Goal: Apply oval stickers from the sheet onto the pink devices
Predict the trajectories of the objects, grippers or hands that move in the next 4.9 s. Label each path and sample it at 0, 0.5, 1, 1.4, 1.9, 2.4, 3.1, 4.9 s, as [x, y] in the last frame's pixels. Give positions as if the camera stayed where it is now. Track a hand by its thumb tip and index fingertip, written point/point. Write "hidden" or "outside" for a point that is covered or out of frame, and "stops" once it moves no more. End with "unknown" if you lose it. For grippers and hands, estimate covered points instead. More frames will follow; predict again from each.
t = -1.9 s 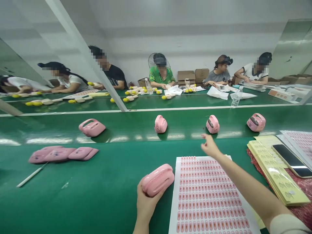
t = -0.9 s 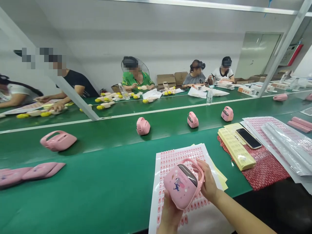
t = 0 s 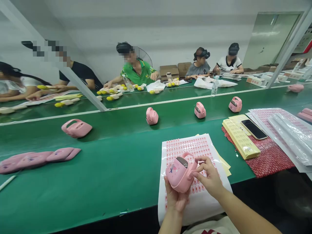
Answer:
pink handled speaker device: [181, 173] [183, 174] [179, 176] [183, 179] [161, 173] [180, 180] [188, 177] [205, 160]
left hand: [164, 176]/[179, 166] [168, 176]/[185, 168] [168, 177]/[181, 168] [168, 178]/[182, 172] [145, 185]/[153, 170] [186, 193]/[173, 175] [189, 191]/[182, 176] unknown
right hand: [193, 174]/[195, 178] [192, 172]/[194, 177] [187, 179]/[188, 164] [191, 168]/[191, 162] [189, 201]/[186, 195] [196, 173]/[198, 176] [191, 175]/[193, 178] [196, 164]/[204, 161]

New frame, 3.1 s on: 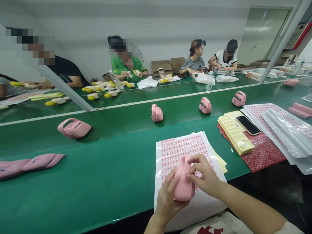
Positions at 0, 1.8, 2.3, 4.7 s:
pink handled speaker device: [184, 180] [214, 156] [181, 109] [202, 102]
pink handled speaker device: [156, 113] [156, 113] [156, 113] [168, 166]
right hand: [187, 175]/[189, 178] [192, 164]/[200, 160] [186, 109]/[186, 109] [242, 143]/[243, 148]

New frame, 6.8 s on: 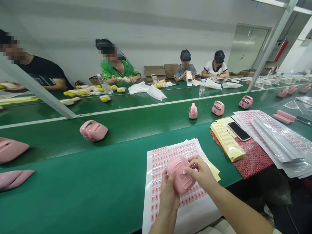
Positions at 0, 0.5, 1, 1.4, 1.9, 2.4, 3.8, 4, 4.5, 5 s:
pink handled speaker device: [181, 174] [176, 177] [171, 184] [146, 195] [141, 195] [164, 189] [142, 205] [126, 210] [158, 203] [179, 206]
left hand: [174, 169]/[172, 162] [165, 170]/[168, 163] [151, 193]/[163, 174] [132, 194]/[141, 178] [116, 213]/[134, 184] [147, 194]/[162, 175] [127, 215]/[145, 187] [102, 233]/[127, 191] [170, 217]/[140, 195] [183, 218]/[166, 193]
right hand: [184, 169]/[187, 171] [225, 144]/[226, 146] [235, 143]/[235, 145] [232, 146]/[233, 143] [175, 213]/[171, 216] [171, 186]/[175, 191] [173, 198]/[172, 186] [171, 220]/[168, 211] [182, 185]/[184, 189] [179, 199]/[181, 199]

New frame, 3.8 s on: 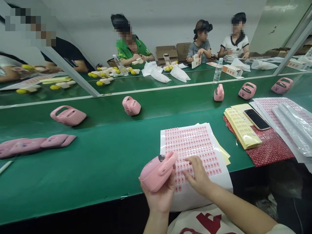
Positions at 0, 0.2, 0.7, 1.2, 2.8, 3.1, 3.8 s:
pink handled speaker device: [157, 172] [145, 173] [171, 174] [193, 180] [206, 183] [198, 139] [180, 94]
left hand: [146, 178]/[160, 159] [128, 186]/[145, 160] [181, 186]/[155, 165] [192, 189]/[178, 167] [195, 194]/[186, 169] unknown
right hand: [184, 172]/[183, 162] [180, 189]/[179, 182] [193, 162]/[194, 166] [190, 173]/[192, 174] [192, 162]/[190, 157] [206, 144]/[209, 146] [181, 98]/[182, 98]

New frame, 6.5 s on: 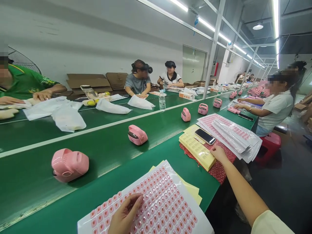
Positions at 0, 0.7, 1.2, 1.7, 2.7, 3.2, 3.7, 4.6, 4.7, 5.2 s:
pink handled speaker device: [70, 165] [70, 165] [70, 165] [70, 165] [132, 191] hidden outside outside outside outside
left hand: [142, 198]/[142, 198] [142, 201]/[141, 201] [143, 201]/[143, 200] [118, 187]/[114, 184] [155, 198]/[161, 193] unknown
right hand: [211, 150]/[211, 153] [212, 151]/[211, 153] [210, 151]/[210, 153] [163, 162]/[164, 166] [147, 194]/[150, 197] outside [167, 187]/[170, 190] [146, 228]/[155, 225] [146, 227]/[154, 224] [149, 224]/[151, 229]

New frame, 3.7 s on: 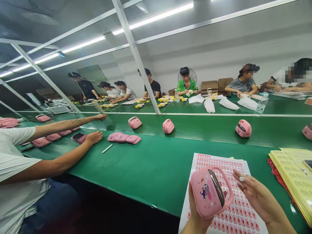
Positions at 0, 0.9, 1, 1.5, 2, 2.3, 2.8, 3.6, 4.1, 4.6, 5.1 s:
pink handled speaker device: [211, 192] [218, 185] [218, 186] [217, 184] [210, 189] [202, 189] [204, 188] [188, 189] [201, 217] [204, 222] [201, 218]
left hand: [190, 181]/[208, 177] [209, 174]/[205, 169] [209, 174]/[205, 170] [210, 174]/[204, 169] [195, 176]/[200, 171] [185, 187]/[195, 177] [189, 179]/[200, 175] [174, 185]/[187, 174] [188, 206]/[197, 195] [189, 209]/[198, 197] [189, 210]/[199, 198]
right hand: [245, 178]/[244, 184] [223, 185]/[226, 191] [223, 185]/[226, 191] [223, 187]/[223, 191] [308, 192]/[306, 195] outside [257, 206]/[255, 199] [198, 225]/[198, 228] [211, 219]/[214, 230] [212, 222]/[213, 231] [207, 227]/[213, 205]

